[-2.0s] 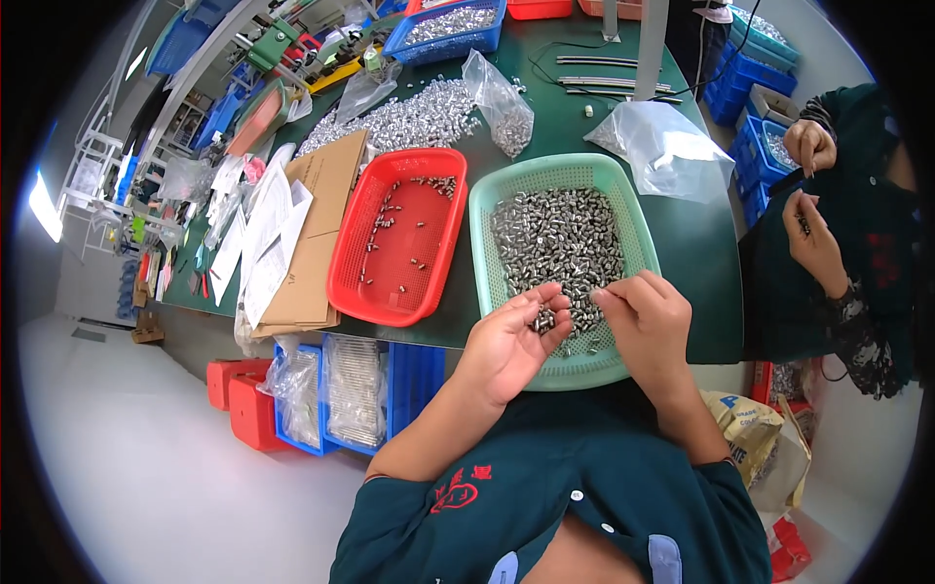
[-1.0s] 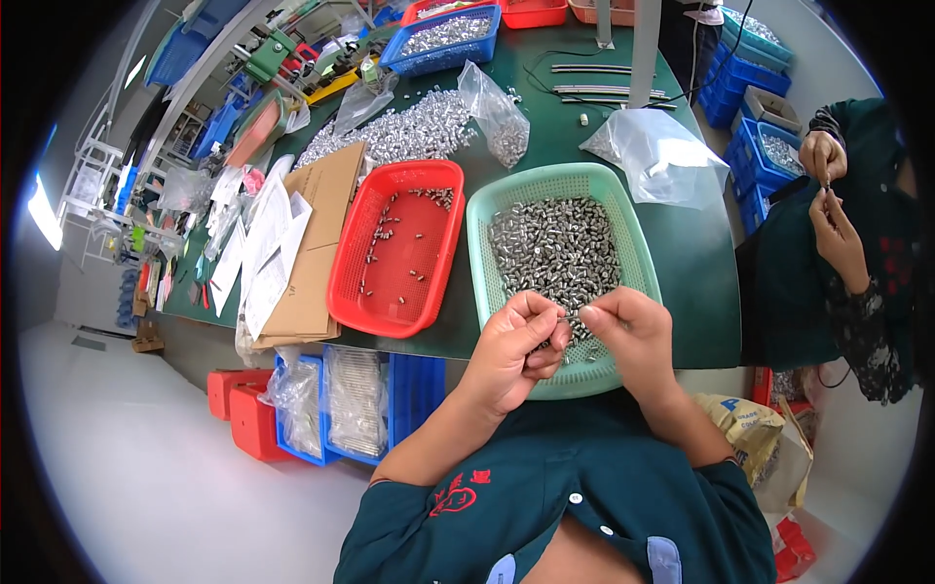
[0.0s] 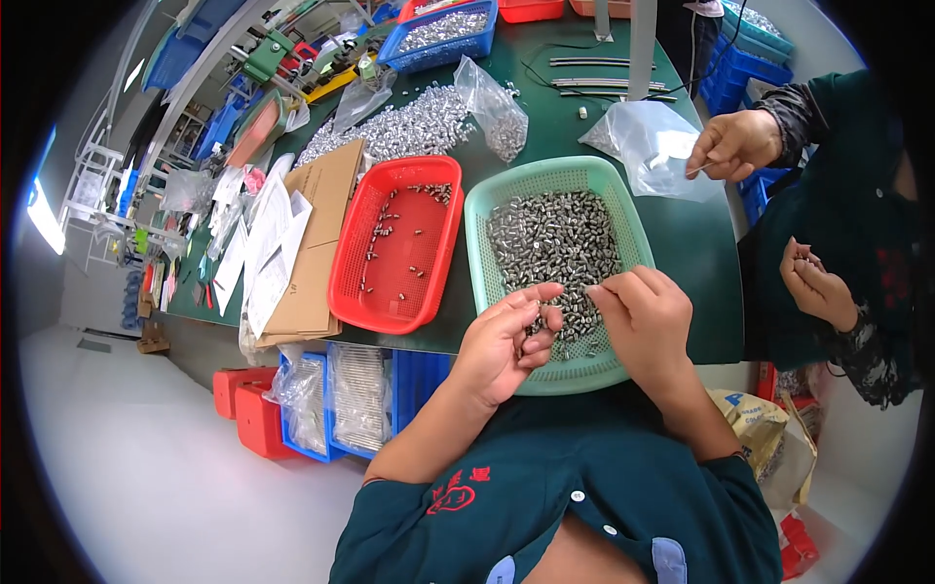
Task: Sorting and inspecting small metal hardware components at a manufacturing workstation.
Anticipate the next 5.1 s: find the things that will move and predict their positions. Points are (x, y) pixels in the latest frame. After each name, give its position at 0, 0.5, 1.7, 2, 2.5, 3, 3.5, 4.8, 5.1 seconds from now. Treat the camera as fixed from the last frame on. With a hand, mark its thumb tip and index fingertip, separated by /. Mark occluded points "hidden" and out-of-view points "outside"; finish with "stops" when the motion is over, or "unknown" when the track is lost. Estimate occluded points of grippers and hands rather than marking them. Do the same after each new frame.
handful of small metal parts: (532, 328) (529, 345) (531, 335) (531, 338) (535, 347) (537, 344) hidden hidden (526, 320)
thin metal pin tool: (569, 305) (566, 304) (563, 311) (562, 312) (570, 316) (572, 312) (573, 325) (561, 315) (567, 314)
left hand: (532, 300)/(553, 292) (540, 305)/(554, 303) (533, 297)/(547, 307) (534, 296)/(550, 310) (550, 307)/(556, 312) (552, 304)/(556, 317) (567, 327)/(566, 339) (540, 305)/(550, 309) (544, 307)/(552, 306)
right hand: (598, 290)/(612, 294) (579, 299)/(585, 303) (584, 301)/(595, 307) (574, 308)/(585, 312) (577, 310)/(581, 322) (582, 300)/(581, 319) (577, 313)/(585, 323) (571, 314)/(584, 315) (577, 311)/(589, 313)

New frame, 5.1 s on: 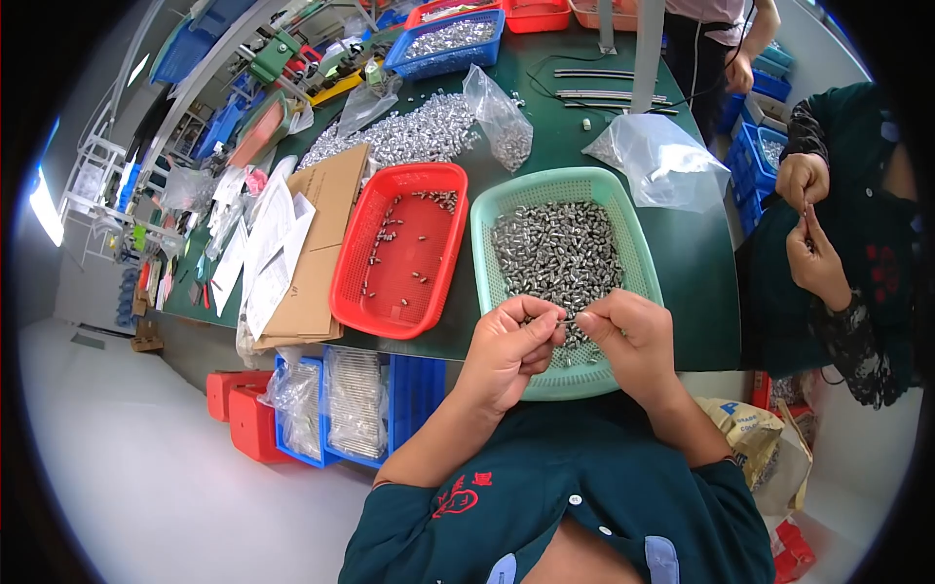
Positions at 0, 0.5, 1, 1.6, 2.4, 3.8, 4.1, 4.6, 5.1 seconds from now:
handful of small metal parts: (530, 327) (509, 322) (489, 318) (510, 331) (539, 348) hidden hidden (526, 338) (542, 348)
small cylindrical metal part: (562, 321) (491, 290) (430, 266) stops
left hand: (548, 314)/(555, 313) (445, 258)/(462, 266) (490, 280)/(505, 277) (545, 313)/(544, 327) (555, 316)/(562, 331) (534, 315)/(539, 326) (546, 323)/(543, 328) (526, 315)/(539, 309) (540, 323)/(545, 323)
right hand: (581, 319)/(592, 321) (606, 300)/(610, 310) (577, 314)/(581, 323) (571, 329)/(578, 329) (586, 310)/(588, 325) (573, 324)/(577, 326) (574, 329)/(582, 332) (591, 310)/(606, 321) (583, 323)/(591, 327)

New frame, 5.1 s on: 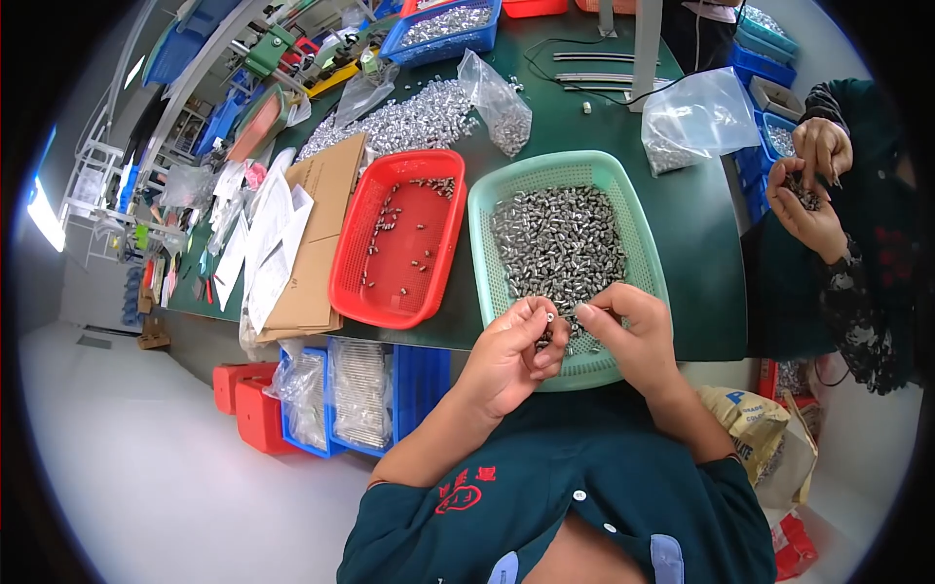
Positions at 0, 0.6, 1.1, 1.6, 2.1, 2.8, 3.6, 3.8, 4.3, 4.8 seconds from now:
left hand: (540, 310)/(545, 310) (543, 303)/(557, 312) (540, 304)/(559, 306) (555, 310)/(570, 309) (544, 308)/(557, 301) (555, 310)/(575, 306) (530, 284)/(544, 306) (541, 287)/(553, 310) (543, 286)/(552, 312) (557, 301)/(556, 319)
right hand: (584, 310)/(593, 314) (579, 308)/(585, 321) (583, 313)/(597, 315) (569, 319)/(584, 325) (599, 293)/(622, 309) (586, 325)/(602, 331) (587, 310)/(611, 325) (579, 317)/(595, 327) (582, 323)/(600, 335) (572, 333)/(591, 343)

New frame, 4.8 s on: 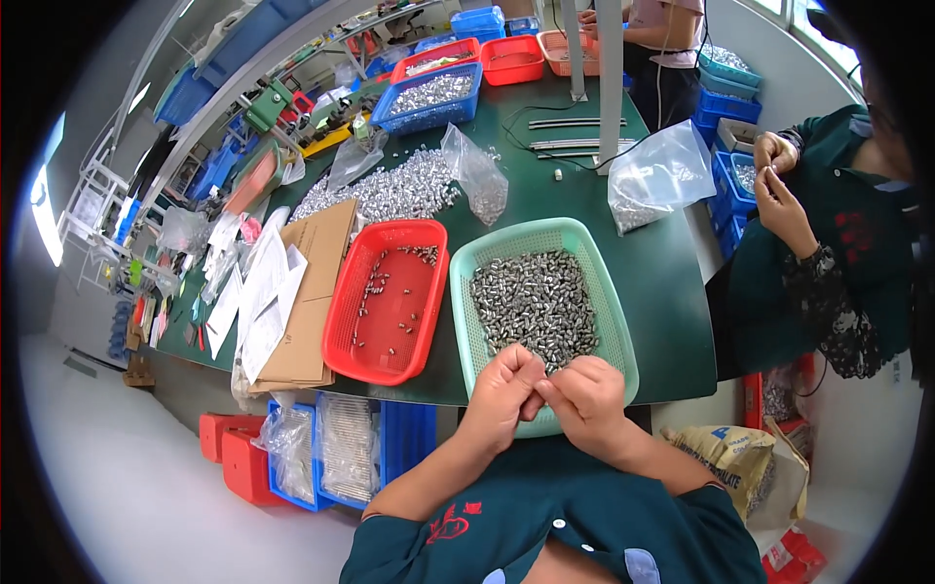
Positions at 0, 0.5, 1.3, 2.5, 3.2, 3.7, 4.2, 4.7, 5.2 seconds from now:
left hand: (529, 352)/(530, 368) (516, 348)/(522, 340) (525, 355)/(529, 364) (520, 353)/(536, 354) (507, 344)/(527, 334) (496, 339)/(534, 346) (525, 350)/(543, 346) (506, 343)/(514, 326) (518, 353)/(522, 306)
right hand: (544, 379)/(562, 387) (573, 347)/(597, 361) (560, 363)/(572, 373) (556, 354)/(572, 370) (567, 352)/(582, 364) (552, 366)/(567, 376) (542, 384)/(557, 388) (557, 363)/(578, 377) (541, 374)/(560, 381)

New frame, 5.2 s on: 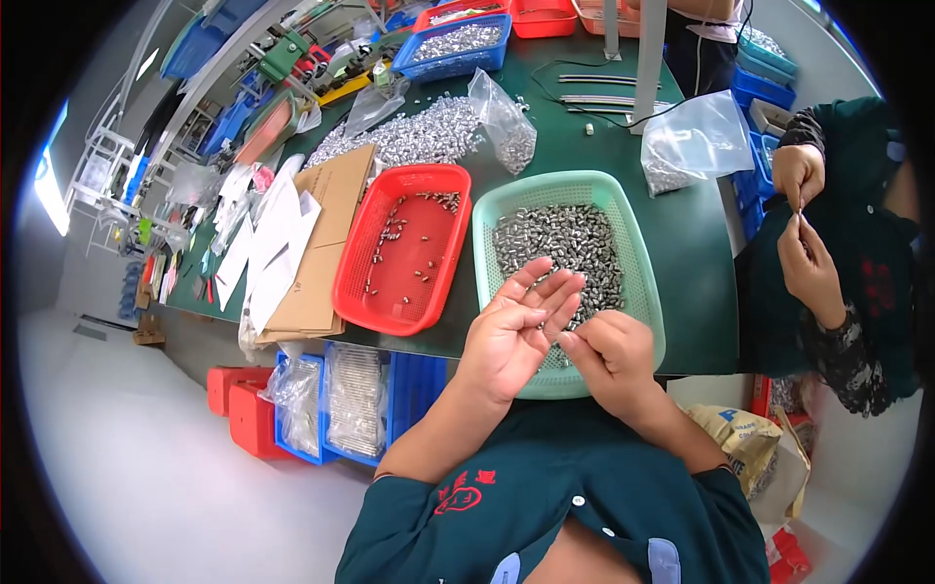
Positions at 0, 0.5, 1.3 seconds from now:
right hand: (565, 338)/(584, 347) (567, 341)/(593, 355) (615, 320)/(626, 342)

